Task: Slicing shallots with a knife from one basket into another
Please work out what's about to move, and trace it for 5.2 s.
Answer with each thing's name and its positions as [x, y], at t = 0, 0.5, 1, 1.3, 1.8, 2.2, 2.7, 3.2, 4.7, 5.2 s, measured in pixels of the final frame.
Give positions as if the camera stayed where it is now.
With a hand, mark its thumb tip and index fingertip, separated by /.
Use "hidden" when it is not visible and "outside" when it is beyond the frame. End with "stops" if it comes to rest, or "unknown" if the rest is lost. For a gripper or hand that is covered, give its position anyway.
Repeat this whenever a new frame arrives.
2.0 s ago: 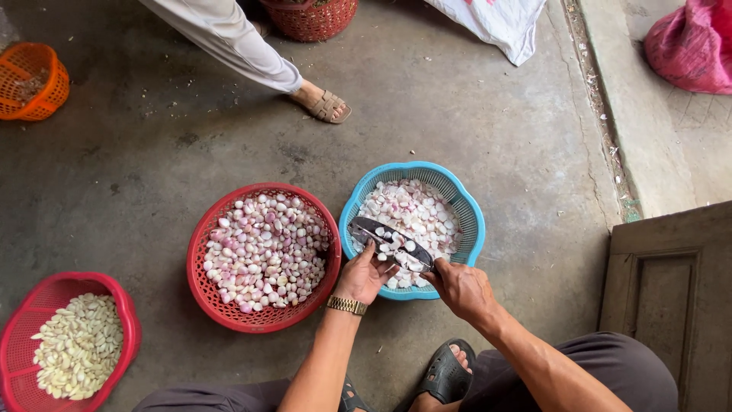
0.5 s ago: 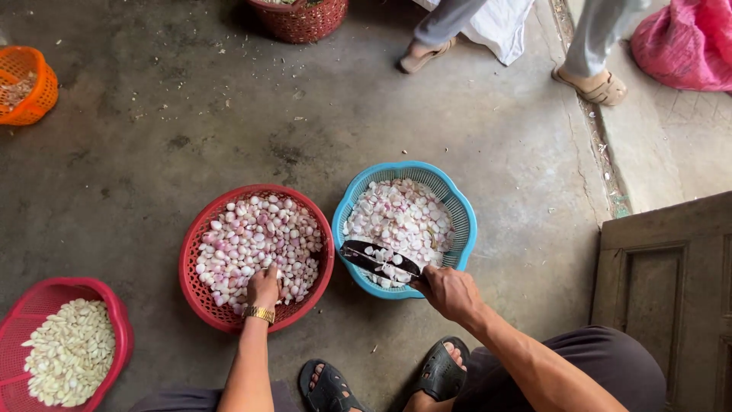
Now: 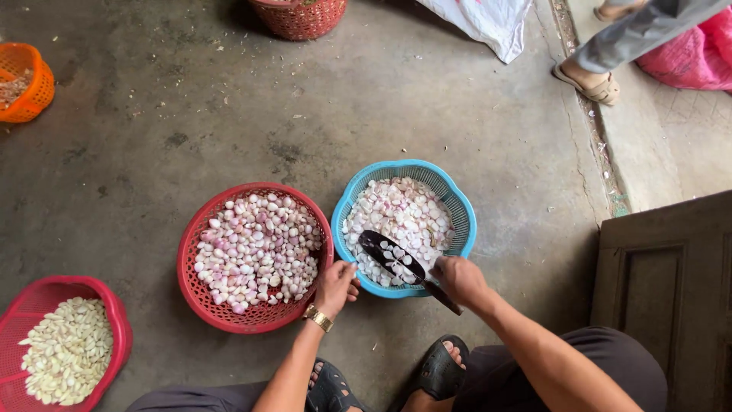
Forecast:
dark-bladed slicing knife: [407, 269] [407, 269] [407, 269] [407, 269] [407, 269] [404, 267] [407, 246] [388, 248] [398, 244] [390, 250]
peeled shallot: [353, 278] [356, 276] [355, 275] [351, 275] [353, 270] [361, 276] [364, 256] [358, 249] [376, 241] [366, 240]
left hand: [352, 264]/[356, 269] [360, 274]/[362, 274] [358, 273]/[360, 274] [356, 273]/[358, 274] [354, 267]/[358, 272] [360, 272]/[366, 277] [356, 255]/[365, 250] [354, 246]/[359, 243] [361, 234]/[372, 239] [365, 233]/[367, 234]
right hand: [432, 271]/[439, 274] [432, 235]/[435, 233] [433, 236]/[437, 236] [476, 241]/[477, 248] [533, 196]/[543, 191] [414, 284]/[427, 272] [426, 276]/[438, 279] [413, 279]/[425, 282] [413, 273]/[431, 281] [408, 279]/[428, 285]

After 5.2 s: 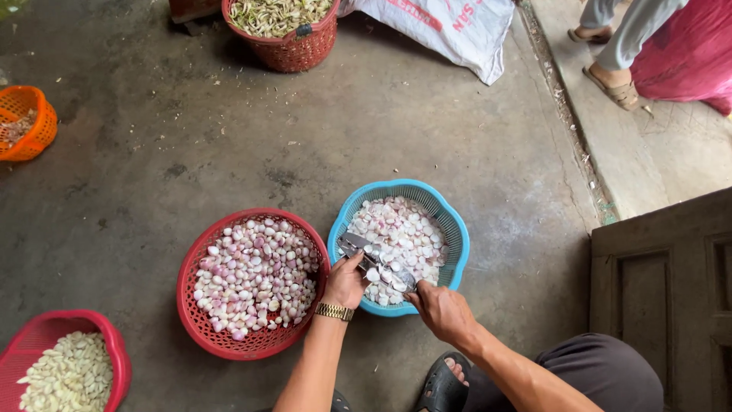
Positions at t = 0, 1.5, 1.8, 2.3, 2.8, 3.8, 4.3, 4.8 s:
dark-bladed slicing knife: [389, 268] [392, 257] [394, 254] [404, 250] [400, 260] [400, 256] [392, 264] [392, 263]
peeled shallot: hidden hidden hidden hidden hidden [382, 259] [364, 260] [367, 261]
left hand: [364, 253]/[366, 254] [344, 239]/[358, 238] [364, 245]/[369, 251] [299, 277]/[299, 280] [298, 317]/[291, 318] [370, 251]/[382, 259] [363, 251]/[367, 257] [364, 251]/[368, 252]
right hand: [409, 296]/[429, 301] [418, 285]/[430, 287] [419, 284]/[434, 288] [427, 278]/[440, 284] [423, 283]/[433, 285] [418, 283]/[433, 290] [412, 290]/[429, 297] [413, 290]/[429, 296]

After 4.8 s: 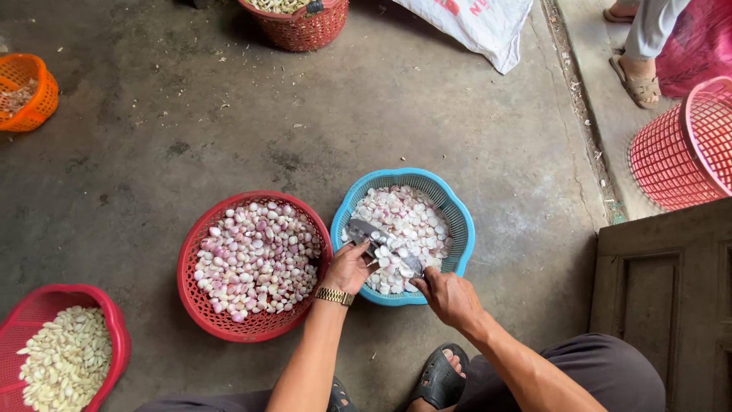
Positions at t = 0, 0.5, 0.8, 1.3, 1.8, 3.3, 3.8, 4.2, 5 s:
dark-bladed slicing knife: [396, 252] [402, 247] [397, 246] [407, 241] [404, 248] [399, 244] [405, 241] [396, 252] [395, 245]
left hand: [368, 239]/[371, 240] [374, 240]/[375, 246] [371, 234]/[377, 242] [287, 263]/[288, 265] [296, 286]/[296, 287] [372, 236]/[373, 245] [317, 255]/[314, 255] [292, 296]/[289, 290] [340, 233]/[354, 239]
right hand: [415, 280]/[431, 287] [419, 274]/[436, 284] [418, 275]/[435, 281] [433, 273]/[441, 264] [427, 276]/[436, 270] [420, 272]/[436, 280] [430, 267]/[439, 261] [422, 275]/[431, 267] [415, 277]/[430, 280]

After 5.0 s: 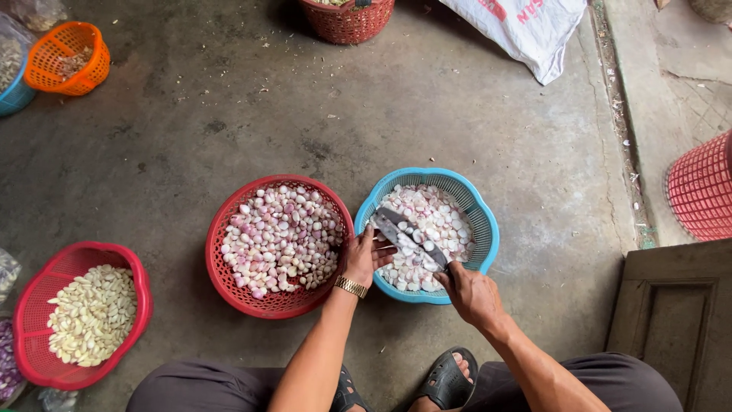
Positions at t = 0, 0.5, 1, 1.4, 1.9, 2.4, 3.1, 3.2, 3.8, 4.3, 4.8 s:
peeled shallot: [379, 235] [391, 241] [390, 244] [388, 241] [407, 244] hidden hidden hidden hidden hidden hidden
peeled shallot: hidden hidden hidden hidden hidden hidden [312, 257] [313, 252] [381, 246] [398, 252] [392, 249]
left hand: [368, 224]/[380, 233] [384, 231]/[389, 241] [390, 233]/[389, 246] [390, 225]/[393, 230] [401, 235]/[403, 242] [385, 235]/[382, 232] [314, 263]/[315, 257] [318, 256]/[316, 250] [378, 231]/[385, 236] [394, 244]/[400, 251] [386, 238]/[393, 248]

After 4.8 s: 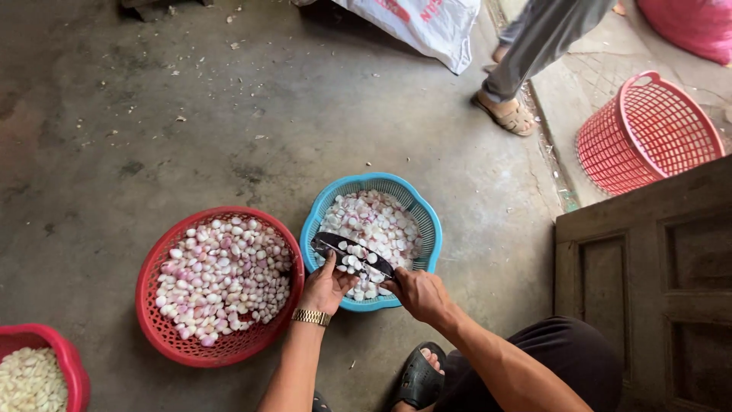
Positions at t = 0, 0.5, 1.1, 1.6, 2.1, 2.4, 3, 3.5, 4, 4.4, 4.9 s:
dark-bladed slicing knife: [365, 260] [366, 257] [376, 253] [371, 258] [364, 250] [359, 261] [363, 253] [375, 247] [369, 257] [366, 257] [355, 266]
peeled shallot: hidden hidden hidden hidden [282, 269] [330, 257] [339, 255] hidden hidden hidden hidden
peeled shallot: hidden hidden hidden hidden hidden hidden hidden hidden hidden [247, 282] [319, 261]
left hand: [333, 251]/[342, 260] [336, 249]/[344, 249] [322, 267]/[327, 260] [262, 301]/[261, 298] [280, 266]/[284, 263] [320, 246]/[330, 248] [333, 244]/[341, 246] [314, 266]/[314, 263] [253, 306]/[256, 301] [254, 281]/[253, 280] [303, 247]/[321, 246]

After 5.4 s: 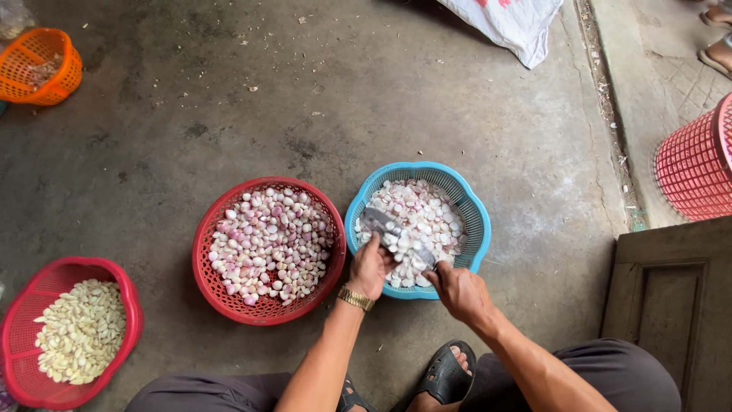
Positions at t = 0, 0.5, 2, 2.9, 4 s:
peeled shallot: hidden hidden hidden [355, 242] [385, 240]
left hand: [373, 234]/[390, 237] [374, 228]/[381, 243] [332, 256]/[330, 249] [359, 241]/[362, 241] [378, 229]/[386, 230]
right hand: [426, 271]/[443, 280] [424, 274]/[442, 282] [441, 266]/[455, 269] [433, 271]/[447, 276] [428, 272]/[445, 283]

